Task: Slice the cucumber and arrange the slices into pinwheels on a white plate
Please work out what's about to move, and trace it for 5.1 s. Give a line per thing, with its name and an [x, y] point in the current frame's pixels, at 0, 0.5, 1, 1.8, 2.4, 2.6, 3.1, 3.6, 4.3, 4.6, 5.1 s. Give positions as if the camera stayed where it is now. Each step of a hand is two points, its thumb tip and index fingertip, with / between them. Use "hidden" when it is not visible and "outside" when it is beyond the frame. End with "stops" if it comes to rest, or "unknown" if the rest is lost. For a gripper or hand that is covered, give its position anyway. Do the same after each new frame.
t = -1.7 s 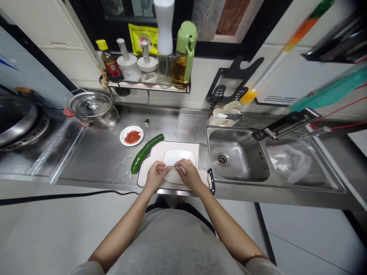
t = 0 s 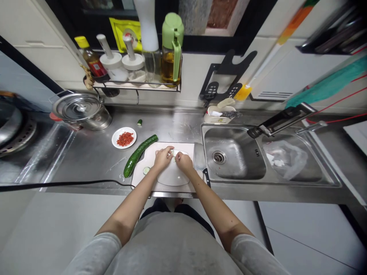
thin cucumber slice: hidden hidden hidden hidden hidden [147, 170] [146, 169] [146, 170] [163, 170] [165, 169] [166, 169]
left hand: [172, 155]/[174, 148] [172, 154]/[175, 150] [173, 154]/[174, 149] [173, 154]/[174, 150] [148, 162]/[149, 158] [142, 171]/[143, 168] [145, 172]/[143, 167] [145, 172]/[144, 168] [162, 171]/[160, 169] [162, 165]/[166, 166] [167, 167]/[165, 160]
right hand: [178, 156]/[178, 158] [178, 156]/[178, 157] [178, 156]/[178, 157] [176, 160]/[175, 157] [186, 164]/[184, 160] [187, 168]/[186, 165] [185, 169]/[183, 167] [184, 171]/[182, 168] [167, 168]/[165, 169] [169, 167]/[167, 168] [168, 168]/[170, 170]

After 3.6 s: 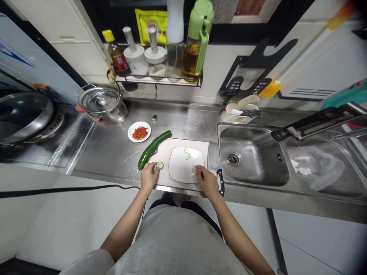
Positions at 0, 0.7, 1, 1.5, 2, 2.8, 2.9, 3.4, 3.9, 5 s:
thin cucumber slice: [159, 165] [178, 167] [180, 166] [181, 166] [186, 162] [188, 153] stops
left hand: [158, 167]/[157, 163] [177, 167]/[175, 166] [177, 161]/[181, 163] [183, 165]/[180, 157] [184, 163]/[183, 161] [184, 154]/[185, 153] [184, 154]/[185, 153] [185, 153]/[185, 151] [187, 153]/[185, 152] [174, 153]/[173, 154]
right hand: [198, 170]/[196, 167] [182, 166]/[179, 166] [184, 164]/[182, 165] [184, 165]/[185, 167] [189, 162]/[190, 162] [191, 151]/[191, 151] [191, 151]/[191, 151] [192, 151]/[192, 151] [195, 151]/[197, 150] [209, 159]/[208, 161]

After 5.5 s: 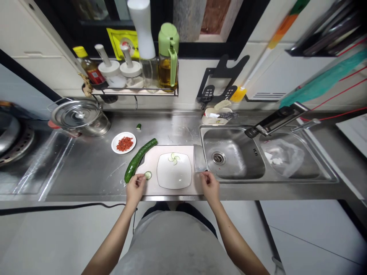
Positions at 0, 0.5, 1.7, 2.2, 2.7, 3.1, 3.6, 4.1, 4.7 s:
thin cucumber slice: [148, 175] [147, 175] [148, 174] [163, 178] [171, 177] [176, 173] [184, 167] [186, 169] [186, 170]
left hand: [144, 177]/[144, 176] [147, 177]/[145, 172] [146, 178]/[147, 176] [159, 179]/[159, 179] [169, 174]/[168, 175] [176, 174]/[173, 168] [183, 170]/[184, 163] stops
right hand: [201, 175]/[201, 176] [193, 178]/[194, 179] [181, 180]/[182, 182] [171, 180]/[168, 175] [176, 178]/[172, 177] [180, 177]/[179, 180] [188, 171]/[188, 174] stops

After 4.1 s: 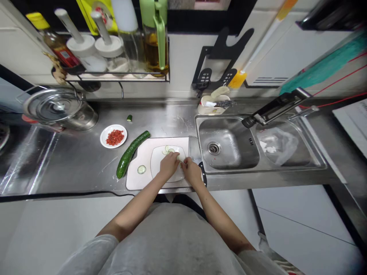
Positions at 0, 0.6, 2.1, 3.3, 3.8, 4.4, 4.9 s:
thin cucumber slice: [141, 169] [141, 169] [141, 169] [141, 169] [141, 169] [140, 170] [159, 169]
left hand: [178, 160]/[179, 154] [179, 160]/[178, 156] [175, 164]/[174, 160] [140, 171]/[139, 166] [141, 171]/[139, 167] [139, 170]/[139, 170] [158, 170]/[155, 169]
right hand: [183, 163]/[185, 163] [183, 164]/[185, 164] [190, 162]/[189, 162] [188, 166]/[187, 164] [186, 166]/[185, 165] [184, 165]/[183, 164] [162, 168]/[161, 169]

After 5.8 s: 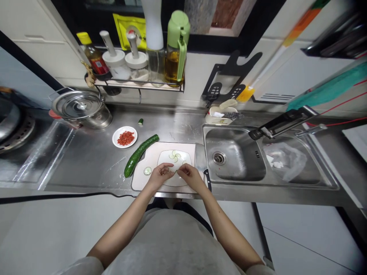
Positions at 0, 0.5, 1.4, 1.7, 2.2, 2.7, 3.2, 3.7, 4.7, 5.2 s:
thin cucumber slice: [175, 168] [179, 175] [181, 179] [182, 177] [185, 167] [186, 166] [186, 166] stops
left hand: [175, 172]/[173, 166] [179, 176]/[177, 173] [179, 181]/[179, 178] [180, 179]/[179, 177] [182, 169]/[183, 168] [182, 168]/[182, 168] [183, 167]/[184, 167] [183, 167]/[185, 168] [186, 165]/[184, 166] [186, 165]/[185, 166]
right hand: [178, 171]/[180, 173] [180, 177]/[183, 179] [183, 181]/[183, 183] [184, 178]/[185, 179] [189, 166]/[188, 167] [189, 165]/[188, 165] [188, 165]/[189, 163] [192, 171]/[192, 171] [192, 165]/[193, 166] [192, 164]/[193, 166]

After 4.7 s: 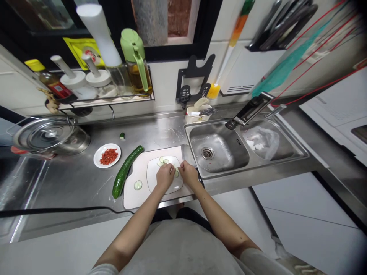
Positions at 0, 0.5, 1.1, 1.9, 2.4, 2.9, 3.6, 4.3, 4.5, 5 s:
thin cucumber slice: [138, 185] [138, 185] [138, 185] [138, 185] [139, 183] [139, 183] [139, 183] [139, 184] [151, 182] [157, 179]
left hand: [175, 169]/[173, 170] [174, 169]/[174, 170] [173, 168]/[175, 169] [138, 185]/[138, 179] [138, 185]/[140, 180] [138, 185]/[138, 179] [138, 184]/[138, 180] [138, 180]/[137, 181] [150, 179]/[150, 179] [156, 177]/[156, 180]
right hand: [180, 167]/[182, 167] [181, 166]/[182, 167] [183, 164]/[184, 168] [180, 170]/[181, 173] [178, 173]/[179, 176] [193, 184]/[194, 186] [171, 180]/[172, 182] [159, 180]/[158, 180] [153, 181]/[154, 181] [161, 176]/[163, 180]

